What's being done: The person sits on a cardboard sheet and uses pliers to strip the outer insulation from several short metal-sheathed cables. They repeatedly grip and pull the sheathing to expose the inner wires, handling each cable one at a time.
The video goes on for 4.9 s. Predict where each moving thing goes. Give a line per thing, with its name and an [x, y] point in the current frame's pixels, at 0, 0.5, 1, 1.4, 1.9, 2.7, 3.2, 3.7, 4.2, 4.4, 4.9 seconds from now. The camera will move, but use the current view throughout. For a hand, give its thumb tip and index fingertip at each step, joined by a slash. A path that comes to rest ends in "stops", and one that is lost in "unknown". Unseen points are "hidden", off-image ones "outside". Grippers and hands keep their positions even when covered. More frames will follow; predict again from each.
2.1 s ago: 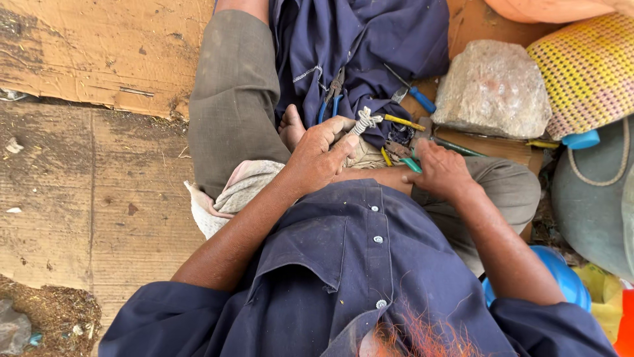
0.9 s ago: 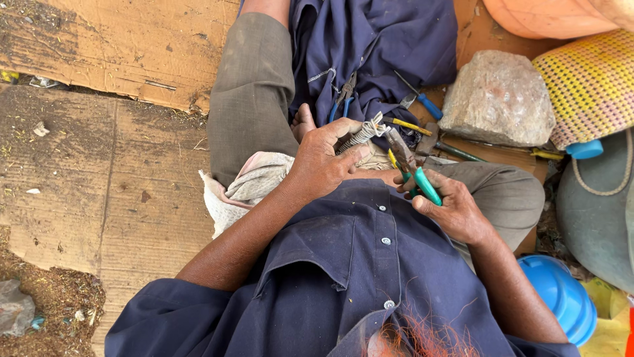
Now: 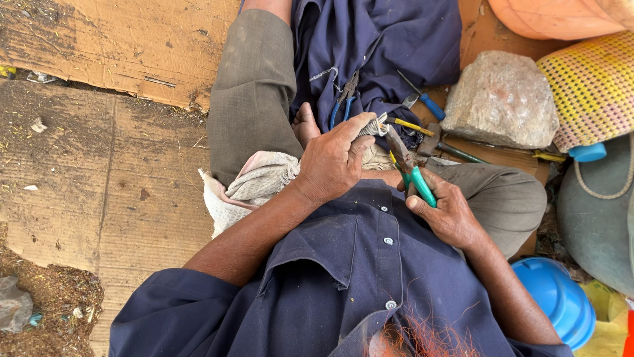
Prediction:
metal-sheathed cable with white wires: [371, 128] [370, 125] [355, 142] [352, 133] [356, 138] [365, 155] [340, 133] [347, 136] [361, 152] [352, 152] [354, 148]
green-handled pliers: [410, 169] [419, 169] [425, 152] [417, 178] [421, 189] [437, 138] [423, 193] [437, 198] [435, 126] [410, 136] [403, 128]
left hand: [370, 140]/[371, 112] [350, 138]/[362, 109] [359, 151]/[359, 130] [353, 137]/[360, 127] [355, 138]/[364, 140] [357, 170]/[369, 144] [345, 134]/[345, 124] [350, 139]/[353, 132] [364, 162]/[366, 146] [361, 157]/[362, 148] [355, 153]/[356, 150]
right hand: [404, 201]/[405, 188] [416, 203]/[433, 198] [427, 181]/[428, 173] [417, 207]/[412, 189] [418, 216]/[431, 218] [437, 171]/[436, 152] [429, 220]/[431, 214] [441, 230]/[451, 227] [435, 159]/[449, 158] [412, 164]/[421, 162] [380, 153]/[383, 151]

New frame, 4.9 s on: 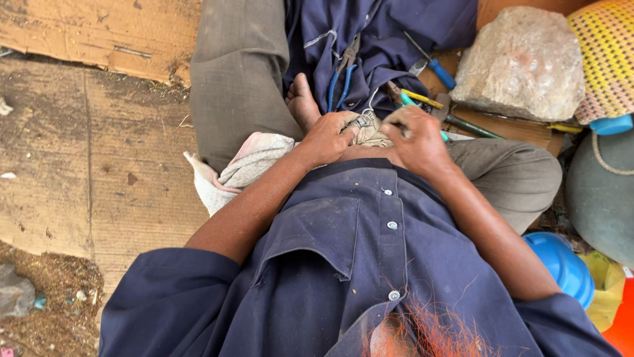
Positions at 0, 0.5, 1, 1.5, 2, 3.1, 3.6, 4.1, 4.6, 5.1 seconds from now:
metal-sheathed cable with white wires: [357, 123] [357, 125] [359, 126] [363, 118] [368, 126] [356, 111] [362, 117] [387, 123] [379, 155] [369, 130]
left hand: [357, 129]/[358, 125] [361, 132]/[362, 121] [360, 135]/[352, 134] [357, 140]/[351, 127] [357, 147]/[356, 134] [357, 120]/[355, 114] [362, 122]/[372, 121] [385, 135]/[400, 125] [377, 150]/[392, 155] [382, 144]/[381, 138]
right hand: [385, 128]/[388, 126] [370, 124]/[380, 126] [370, 132]/[373, 126] [371, 120]/[379, 122] [375, 113]/[382, 109] [386, 147]/[392, 135] [401, 136]/[397, 131] outside [415, 133]/[410, 114] [407, 153]/[411, 144]

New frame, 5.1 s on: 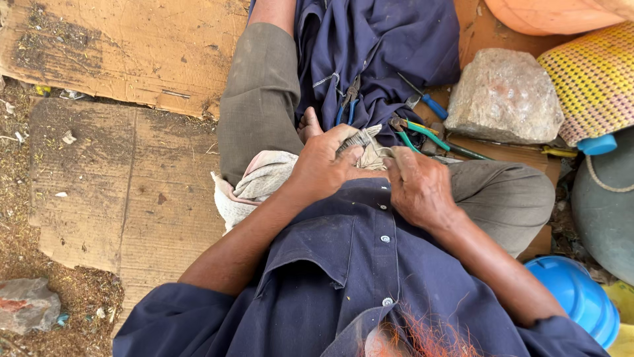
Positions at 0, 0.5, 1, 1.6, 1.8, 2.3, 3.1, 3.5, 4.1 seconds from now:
metal-sheathed cable with white wires: [354, 142] [356, 150] [361, 133] [334, 106] [353, 119] [327, 95] [343, 126] [345, 136] [349, 143]
left hand: [365, 153]/[365, 149] [345, 165]/[353, 146] [352, 143]/[352, 132] [338, 114]/[332, 103] [344, 129]/[341, 124] [323, 105]/[318, 92] [338, 143]/[346, 133] [339, 143]/[349, 138] [345, 149]/[355, 149]
right hand: [387, 159]/[390, 151] [384, 126]/[383, 125] [421, 148]/[426, 151] [394, 154]/[398, 159] [432, 123]/[441, 131] [393, 154]/[394, 158] [515, 56]/[516, 58] [399, 147]/[409, 134] [403, 147]/[410, 138]

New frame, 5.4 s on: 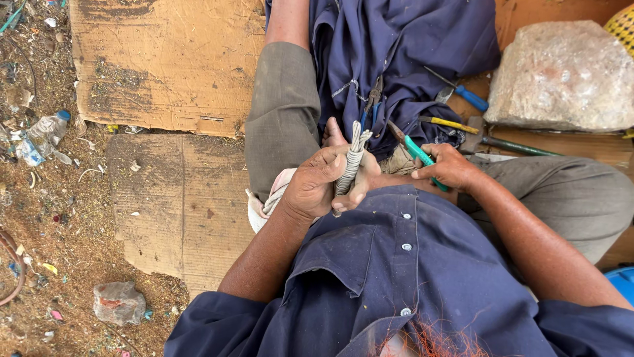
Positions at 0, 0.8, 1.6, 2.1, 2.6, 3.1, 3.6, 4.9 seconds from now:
metal-sheathed cable with white wires: [350, 167] [355, 156] [354, 152] [361, 146] [356, 148] [359, 143] [366, 150] [369, 155]
green-handled pliers: [414, 151] [400, 158] stops
yellow-handled cutters: [441, 122] [441, 122] [451, 140] [483, 163] [437, 176] [401, 183] [376, 186] [376, 187]
left hand: [335, 156]/[373, 170] [347, 142]/[378, 150] [350, 149]/[371, 147] [366, 158]/[366, 140] [366, 161]/[364, 141] [357, 154]/[364, 132] [365, 160]/[370, 139] [365, 164]/[368, 152]
right hand: [414, 176]/[421, 169] [426, 151]/[437, 142] [463, 142]/[487, 136] [538, 196]/[510, 193] [467, 206]/[456, 180] [423, 212]/[423, 185] [406, 207]/[404, 182] [415, 206]/[415, 184]

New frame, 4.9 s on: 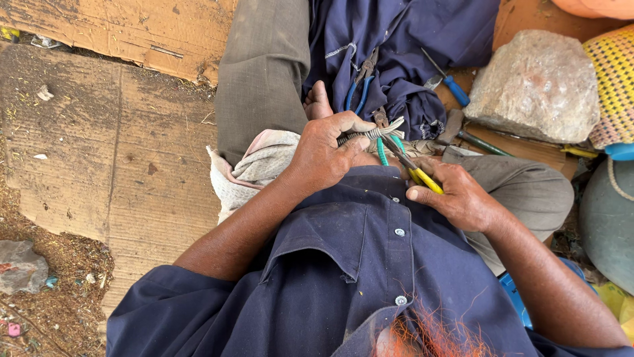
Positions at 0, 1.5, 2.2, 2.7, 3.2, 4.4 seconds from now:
metal-sheathed cable with white wires: [371, 133] [382, 132] [363, 126] [366, 128] [365, 118] [365, 123]
green-handled pliers: [384, 143] [384, 143] [384, 143] [383, 135] [425, 131] [422, 168]
yellow-handled cutters: [414, 171] [418, 172] [456, 121] [438, 111] stops
left hand: [364, 141]/[370, 129] [376, 160]/[373, 125] [364, 138]/[367, 130] [359, 136]/[371, 130] [365, 134]/[368, 119] [372, 140]/[369, 117]
right hand: [407, 193]/[406, 170] [409, 193]/[408, 187] [436, 130]/[466, 117] [378, 140]/[387, 141] [432, 154]/[414, 140] [431, 193]/[422, 183]

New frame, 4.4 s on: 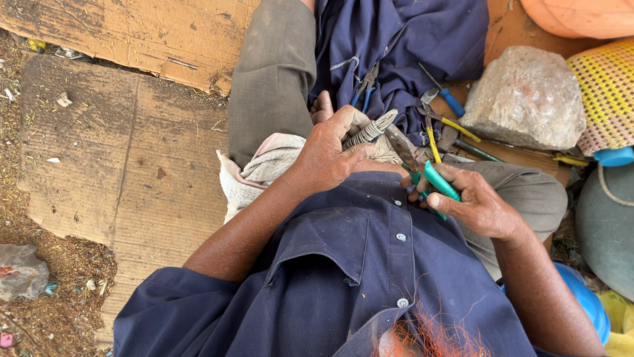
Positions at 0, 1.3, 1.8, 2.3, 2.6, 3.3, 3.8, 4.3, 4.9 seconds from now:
metal-sheathed cable with white wires: [367, 133] [369, 127] [355, 145] [372, 132] [354, 150] [351, 146] [364, 138] [365, 127] [365, 107]
green-handled pliers: [422, 169] [409, 171] [410, 182] [410, 177] [411, 186] [413, 181] [416, 181] [416, 172] [417, 167]
left hand: [373, 149]/[371, 128] [361, 132]/[360, 126] [352, 135]/[360, 156] [369, 138]/[364, 133] [353, 134]/[368, 160] [355, 134]/[366, 151] [361, 136]/[373, 145] [371, 134]/[367, 121] [371, 122]/[369, 117]
right hand: [429, 201]/[420, 193] [404, 205]/[426, 201] [409, 217]/[420, 212] [409, 213]/[429, 214] [410, 221]/[427, 220] [413, 220]/[427, 219] [412, 219]/[428, 217] [415, 211]/[427, 211] [414, 204]/[412, 197]

